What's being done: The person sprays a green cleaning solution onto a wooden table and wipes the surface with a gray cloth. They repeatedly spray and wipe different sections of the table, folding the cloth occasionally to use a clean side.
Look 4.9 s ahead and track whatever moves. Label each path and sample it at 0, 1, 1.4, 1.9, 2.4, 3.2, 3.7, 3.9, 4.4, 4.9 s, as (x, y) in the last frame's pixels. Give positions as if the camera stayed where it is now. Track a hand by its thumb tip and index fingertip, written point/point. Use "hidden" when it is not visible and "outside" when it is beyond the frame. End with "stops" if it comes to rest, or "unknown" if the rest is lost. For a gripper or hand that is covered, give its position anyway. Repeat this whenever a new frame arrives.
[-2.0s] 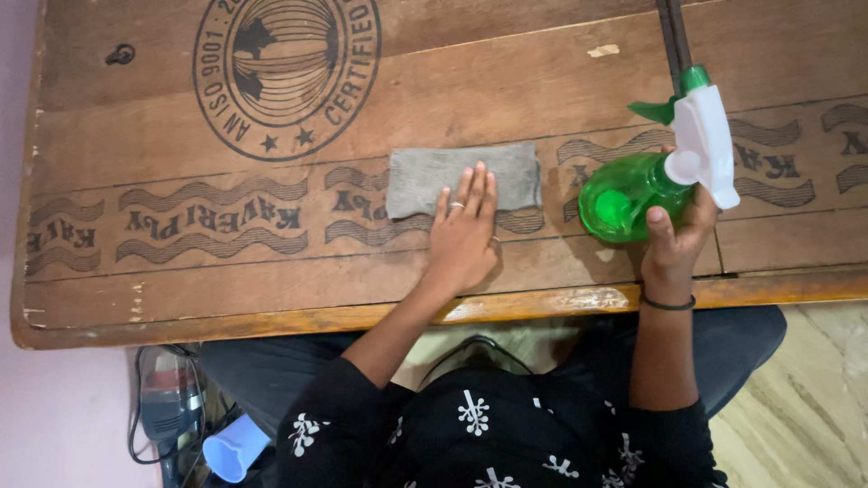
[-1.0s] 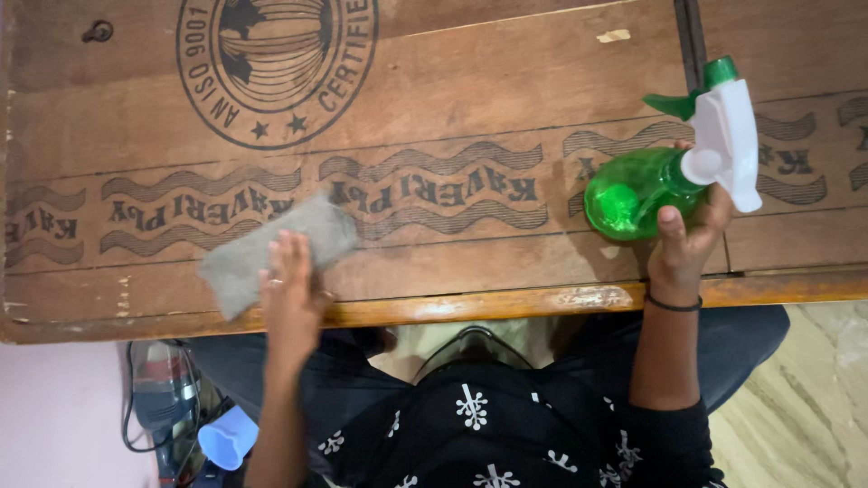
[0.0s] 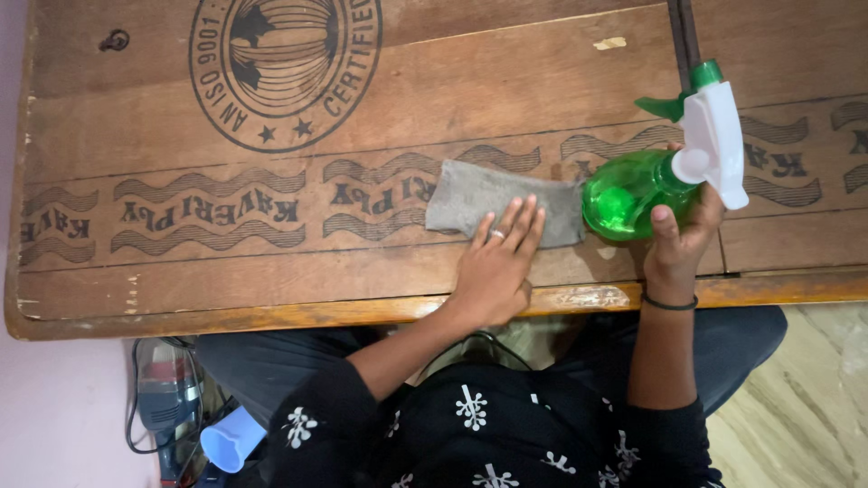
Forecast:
gray cloth: (505, 205) (243, 222) (437, 159) (505, 233) (359, 258) (480, 169) (454, 250) (316, 237) (378, 135) (511, 255)
left hand: (518, 280)/(537, 211) (295, 247)/(267, 202) (468, 213)/(467, 150) (513, 308)/(541, 242) (382, 312)/(386, 255) (499, 235)/(512, 167) (467, 326)/(487, 263) (354, 285)/(341, 231) (422, 187)/(410, 127) (523, 338)/(551, 269)

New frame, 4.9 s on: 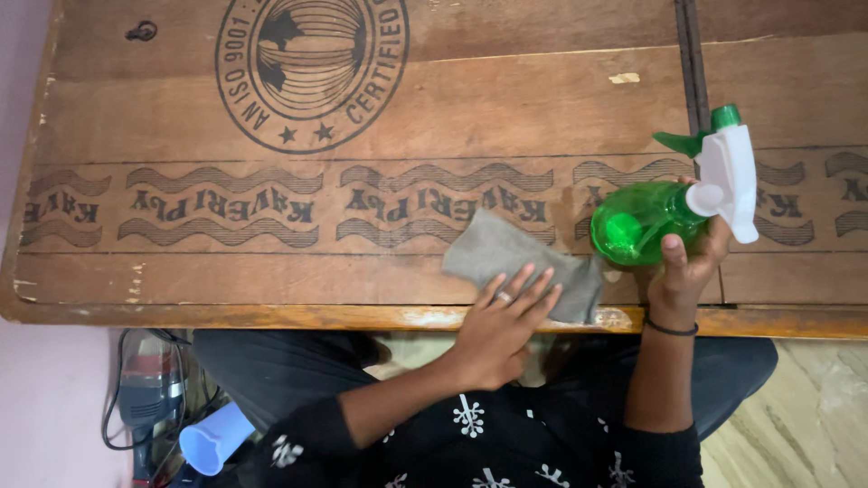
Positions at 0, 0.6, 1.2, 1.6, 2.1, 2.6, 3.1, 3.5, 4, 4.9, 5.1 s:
gray cloth: (522, 267) (244, 267) (404, 143) (522, 228) (302, 257) (406, 138) (487, 174) (487, 174) (499, 182) (388, 267) (498, 256)
green spray bottle with white nozzle: (670, 209) (667, 210) (666, 214) (676, 216) (675, 219) (671, 220) (586, 244) (377, 254) (273, 215) (247, 238) (245, 239)
left hand: (523, 350)/(555, 284) (296, 305)/(271, 251) (426, 198)/(432, 140) (530, 308)/(560, 246) (343, 307)/(328, 249) (433, 193)/(435, 133) (494, 350)/(518, 248) (403, 308)/(357, 220) (290, 265)/(266, 203) (264, 286)/(245, 213) (259, 287)/(249, 212)
right hand: (671, 241)/(696, 183) (668, 238)/(694, 188) (664, 243)/(693, 189) (673, 245)/(698, 189) (673, 248)/(703, 192) (668, 248)/(699, 192) (583, 271)/(606, 215) (398, 326)/(393, 255) (508, 236)/(489, 188) (410, 318)/(379, 272) (502, 307)/(483, 256)

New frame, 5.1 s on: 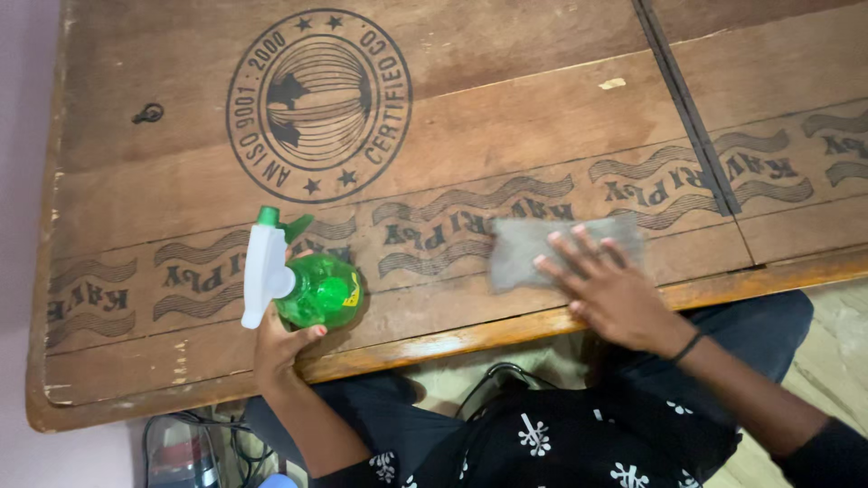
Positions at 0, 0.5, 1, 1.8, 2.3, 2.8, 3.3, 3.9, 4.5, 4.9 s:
gray cloth: (566, 251) (551, 169) (439, 277) (392, 222) (567, 88) (525, 241) (392, 249) (592, 193) (528, 212) (317, 307)
green spray bottle with white nozzle: (302, 285) (306, 286) (304, 291) (314, 298) (318, 297) (314, 293) (308, 297) (302, 299) (312, 308) (211, 389)
left hand: (329, 329)/(297, 259) (330, 332)/(296, 261) (328, 334)/(296, 260) (338, 342)/(311, 272) (344, 338)/(314, 272) (339, 337)/(310, 272) (332, 339)/(295, 269) (331, 339)/(285, 268) (339, 347)/(288, 277) (245, 432)/(207, 347)
right hand: (569, 302)/(541, 257) (491, 213)/(522, 157) (434, 356)/(411, 295) (399, 272)/(365, 232) (538, 115)/(551, 72) (501, 302)/(505, 243) (390, 303)/(357, 255) (590, 243)/(583, 190) (505, 273)/(504, 215) (342, 378)/(311, 344)

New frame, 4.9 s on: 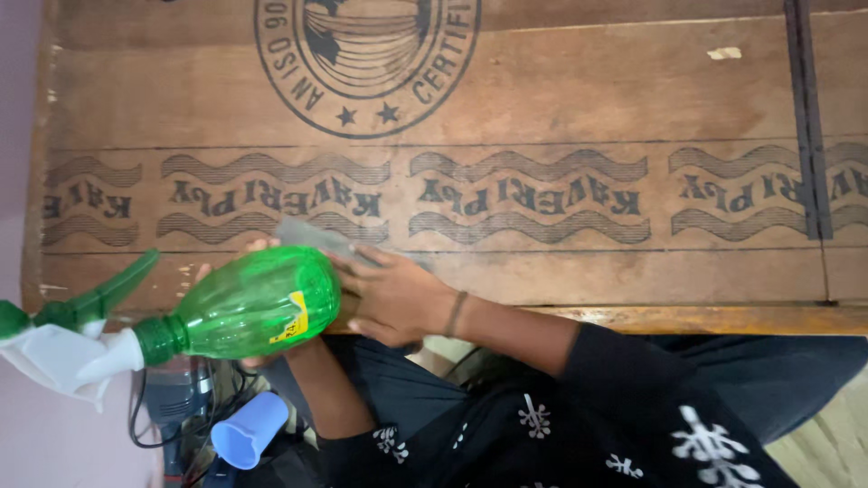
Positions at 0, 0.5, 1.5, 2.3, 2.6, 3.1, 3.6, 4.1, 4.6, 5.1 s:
gray cloth: (332, 251) (643, 102) (487, 150) (555, 261) (535, 237) (481, 145) (464, 217) (710, 216) (625, 241) (438, 266)
green spray bottle with white nozzle: (210, 319) (259, 284) (293, 272) (290, 285) (297, 282) (319, 273) (326, 272) (312, 262) (311, 260) (289, 264)
left hand: (245, 368)/(207, 272) (288, 323)/(246, 243) (314, 324)/(260, 243) (320, 324)/(273, 237) (323, 326)/(277, 238) (335, 326)/(284, 243) (341, 317)/(296, 237) (327, 314)/(272, 240) (322, 309)/(290, 227) (312, 308)/(274, 227)
right hand: (350, 326)/(320, 285) (616, 134)/(638, 81) (445, 210)/(467, 142) (545, 344)/(544, 275) (526, 301)/(523, 236) (448, 152)/(455, 92) (435, 245)/(404, 195) (678, 223)/(679, 165) (580, 256)/(578, 198) (407, 300)/(374, 250)

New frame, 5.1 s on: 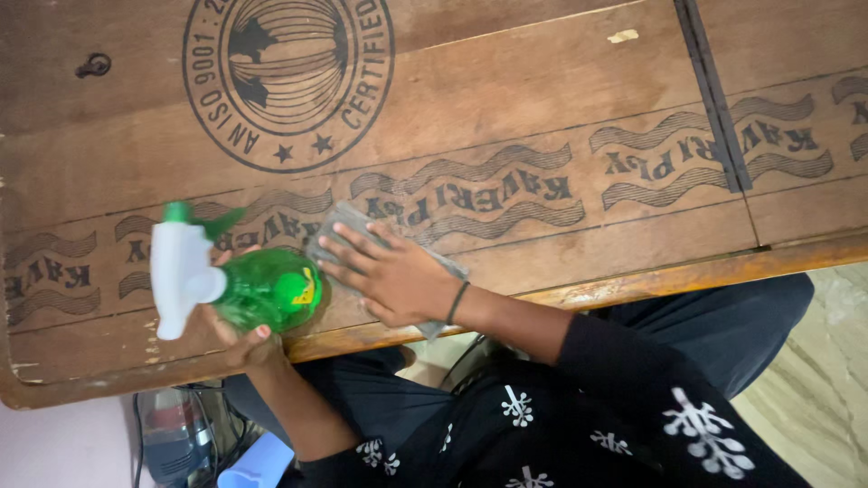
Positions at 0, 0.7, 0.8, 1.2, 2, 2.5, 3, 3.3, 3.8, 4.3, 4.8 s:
gray cloth: (387, 267) (560, 156) (633, 146) (636, 152) (449, 266) (440, 223) (444, 185) (516, 236) (492, 139) (497, 145) (560, 237)
green spray bottle with white nozzle: (241, 286) (255, 287) (257, 291) (258, 291) (259, 286) (278, 274) (368, 272) (411, 258) (415, 259) (413, 260) (407, 260)
left hand: (268, 323)/(224, 253) (274, 330)/(238, 248) (277, 329)/(240, 251) (277, 333)/(241, 253) (281, 327)/(245, 248) (307, 318)/(272, 241) (377, 318)/(353, 239) (426, 303)/(388, 225) (434, 305)/(398, 221) (429, 312)/(392, 225) (423, 308)/(391, 229)
right hand: (362, 303)/(322, 261) (529, 164)/(527, 112) (601, 149)/(605, 95) (588, 149)/(618, 92) (414, 355)/(373, 294) (438, 266)/(387, 230) (423, 232)/(393, 181) (496, 291)/(458, 245) (464, 170)/(442, 127) (468, 190)/(451, 138) (558, 288)/(511, 245)

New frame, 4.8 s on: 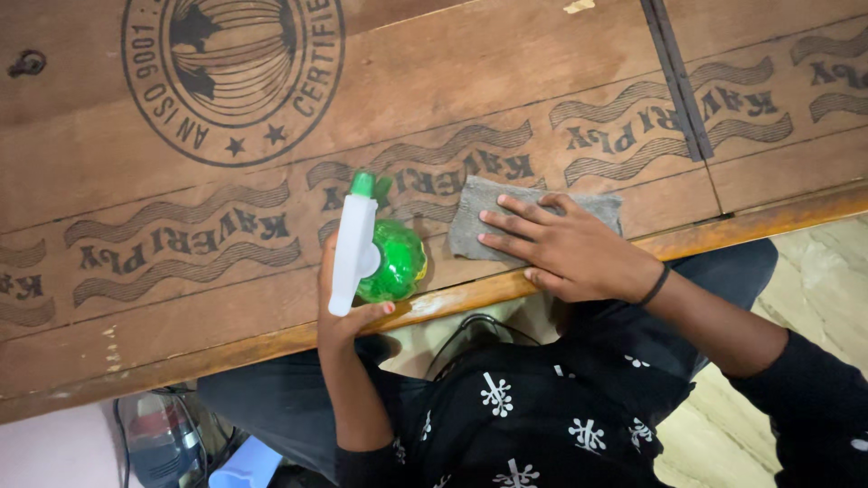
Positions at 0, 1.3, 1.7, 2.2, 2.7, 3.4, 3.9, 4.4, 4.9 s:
gray cloth: (536, 224) (487, 127) (501, 194) (482, 175) (449, 93) (434, 149) (572, 143) (568, 88) (517, 188)
green spray bottle with white nozzle: (377, 258) (380, 263) (382, 263) (386, 279) (384, 273) (384, 257) (379, 255) (368, 262) (372, 264)
left hand: (395, 307)/(359, 226) (392, 315)/(366, 232) (395, 313)/(364, 228) (405, 326)/(370, 235) (403, 313)/(372, 230) (398, 310)/(359, 222) (400, 307)/(367, 226) (391, 313)/(351, 218) (392, 315)/(350, 220)
right hand: (535, 277)/(486, 235) (454, 183)/(444, 119) (486, 263)/(458, 206) (471, 231)/(451, 169) (427, 139)/(425, 72) (420, 214)/(396, 154) (563, 195)/(542, 142) (521, 131)/(540, 65) (509, 250)/(480, 192)

